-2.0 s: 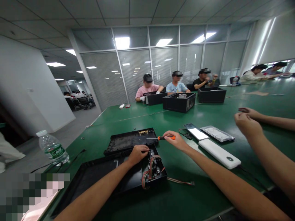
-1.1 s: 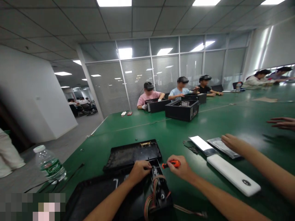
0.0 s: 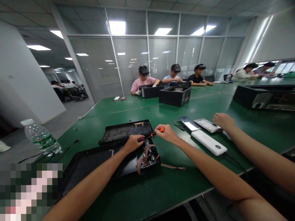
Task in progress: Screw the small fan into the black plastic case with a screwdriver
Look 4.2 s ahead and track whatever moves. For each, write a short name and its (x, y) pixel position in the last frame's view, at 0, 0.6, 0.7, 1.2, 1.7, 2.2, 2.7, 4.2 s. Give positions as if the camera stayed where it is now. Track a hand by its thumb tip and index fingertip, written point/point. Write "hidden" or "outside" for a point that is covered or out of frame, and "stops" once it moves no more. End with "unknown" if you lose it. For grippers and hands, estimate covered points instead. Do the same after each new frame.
orange and black screwdriver: (155, 133) (147, 130) (148, 130) (150, 129) (149, 129) (147, 133) (154, 127) (161, 150)
black plastic case panel with coloured wires: (115, 163) (115, 164) (115, 164) (115, 163) (115, 164) (116, 164) (115, 164) (120, 136)
black plastic case panel with gold strip: (127, 133) (127, 133) (127, 133) (127, 133) (127, 133) (127, 133) (127, 133) (114, 158)
left hand: (144, 142)/(146, 139) (143, 143)/(146, 141) (143, 143)/(146, 141) (143, 143)/(146, 141) (143, 143)/(145, 141) (143, 143)/(146, 141) (139, 142)/(140, 141) (107, 178)/(105, 178)
right hand: (156, 131)/(155, 133) (146, 126)/(147, 128) (147, 126)/(148, 128) (148, 125)/(150, 127) (147, 125)/(149, 127) (143, 129)/(147, 127) (160, 125)/(160, 125) (160, 147)/(161, 147)

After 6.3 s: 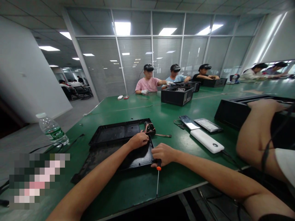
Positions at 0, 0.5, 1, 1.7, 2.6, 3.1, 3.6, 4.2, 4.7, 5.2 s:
orange and black screwdriver: (159, 167) (159, 126) (159, 133) (151, 129) (156, 141) (155, 167) (158, 167) (161, 168) (150, 173) (150, 171)
black plastic case panel with coloured wires: (123, 133) (123, 133) (123, 133) (123, 133) (123, 133) (121, 129) (112, 146) (119, 160) stops
black plastic case panel with gold strip: (118, 157) (119, 157) (119, 157) (119, 157) (122, 159) (123, 158) (124, 145) (124, 132) stops
left hand: (148, 141)/(148, 143) (148, 141)/(150, 140) (147, 141)/(150, 129) (148, 141)/(150, 129) (136, 142)/(139, 142) (127, 136)/(125, 134) (119, 161)/(116, 160) (124, 153)/(126, 150) (130, 143)/(134, 139) (130, 139)/(131, 140)
right hand: (154, 169)/(157, 160) (165, 127)/(163, 124) (162, 130)/(162, 130) (147, 124)/(152, 122) (154, 148)/(153, 143) (155, 166)/(158, 163) unknown

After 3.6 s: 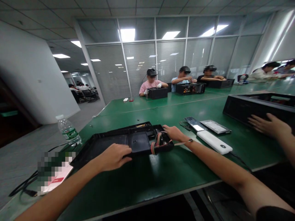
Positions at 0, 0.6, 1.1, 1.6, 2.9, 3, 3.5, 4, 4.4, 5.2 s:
orange and black screwdriver: (166, 166) (169, 167) (159, 171) (159, 170) (170, 124) (170, 128) (167, 133) (160, 129) (160, 128) (159, 170)
black plastic case panel with coloured wires: (124, 145) (130, 158) (128, 157) (129, 157) (127, 156) stops
black plastic case panel with gold strip: (132, 145) (133, 133) stops
left hand: (131, 158)/(128, 158) (135, 151)/(136, 149) (139, 143)/(142, 139) (138, 139)/(140, 140) (155, 141)/(157, 141) (155, 141)/(156, 141) (154, 142)/(156, 137) (154, 142)/(157, 138) (154, 141)/(157, 138) (140, 135)/(138, 137)

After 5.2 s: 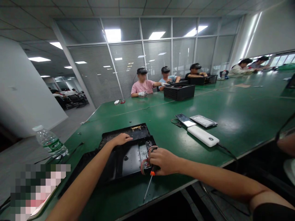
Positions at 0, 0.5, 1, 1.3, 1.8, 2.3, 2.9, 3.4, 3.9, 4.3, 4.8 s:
orange and black screwdriver: (153, 173) (159, 165) (161, 131) (169, 148) (162, 168) (161, 167) (160, 167) (160, 167) (157, 125) (158, 126) (163, 131)
black plastic case panel with coloured wires: (117, 164) (122, 161) (120, 134) stops
black plastic case panel with gold strip: (124, 135) (121, 133) (120, 153) (126, 159) (121, 159) (119, 160) (119, 161) (119, 162) (121, 160) stops
left hand: (132, 138)/(130, 140) (131, 137)/(131, 136) (131, 163)/(131, 160) (134, 176)/(136, 173) (140, 147)/(143, 144) (138, 146)/(139, 148) (147, 140)/(149, 140) (149, 141)/(150, 142) stops
right hand: (155, 173)/(154, 166) (157, 165)/(158, 160) (158, 130)/(159, 129) (164, 149)/(163, 145) (157, 167)/(158, 161) (156, 166)/(158, 160) (156, 166)/(157, 160) (156, 167)/(157, 160) (163, 129)/(160, 127) (163, 129)/(160, 127) (167, 127)/(166, 129)

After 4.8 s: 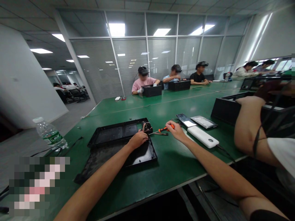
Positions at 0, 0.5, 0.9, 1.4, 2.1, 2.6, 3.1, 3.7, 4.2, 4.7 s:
orange and black screwdriver: (162, 130) (162, 132) (162, 131) (159, 134) (159, 133) (149, 127) (160, 121) (149, 161) (153, 156) hidden
black plastic case panel with coloured wires: (120, 133) (120, 133) (120, 133) (120, 133) (120, 133) (120, 133) (120, 133) (119, 133) (119, 130) (115, 147)
left hand: (148, 139)/(149, 140) (147, 138)/(149, 140) (148, 139)/(149, 140) (148, 140)/(150, 133) (148, 140)/(149, 135) (147, 140)/(149, 136) (148, 138)/(149, 134) (132, 141)/(136, 139) (127, 134)/(128, 133) (122, 161)/(122, 161)
right hand: (167, 125)/(166, 128) (165, 127)/(166, 130) (166, 127)/(166, 130) (161, 132)/(162, 132) (160, 130)/(161, 131) (146, 123)/(149, 120) (166, 124)/(163, 121) (154, 164)/(151, 160) (157, 157)/(156, 154) unknown

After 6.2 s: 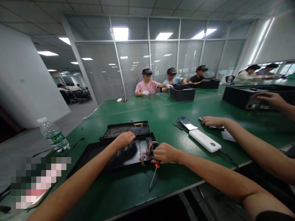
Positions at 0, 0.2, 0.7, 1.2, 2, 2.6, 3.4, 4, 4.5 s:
orange and black screwdriver: (157, 165) (156, 165) (155, 166) (159, 132) (154, 128) (152, 127) (158, 117) (150, 166) (158, 170)
black plastic case panel with coloured wires: (117, 157) (116, 156) (116, 156) (117, 157) (117, 156) (117, 155) (118, 156) (116, 157) (123, 160)
left hand: (133, 139)/(134, 140) (143, 136)/(145, 137) (147, 138)/(148, 139) (146, 139)/(147, 137) (146, 140)/(147, 135) (146, 140)/(147, 136) (143, 135)/(144, 133) (119, 139)/(126, 137) (130, 135)/(131, 134)
right hand: (154, 163)/(158, 159) (153, 163)/(157, 159) (153, 163)/(157, 159) (158, 137)/(158, 134) (155, 124)/(155, 125) (149, 123)/(153, 123) (163, 116)/(163, 119) (148, 163)/(149, 158) (152, 171)/(154, 164)

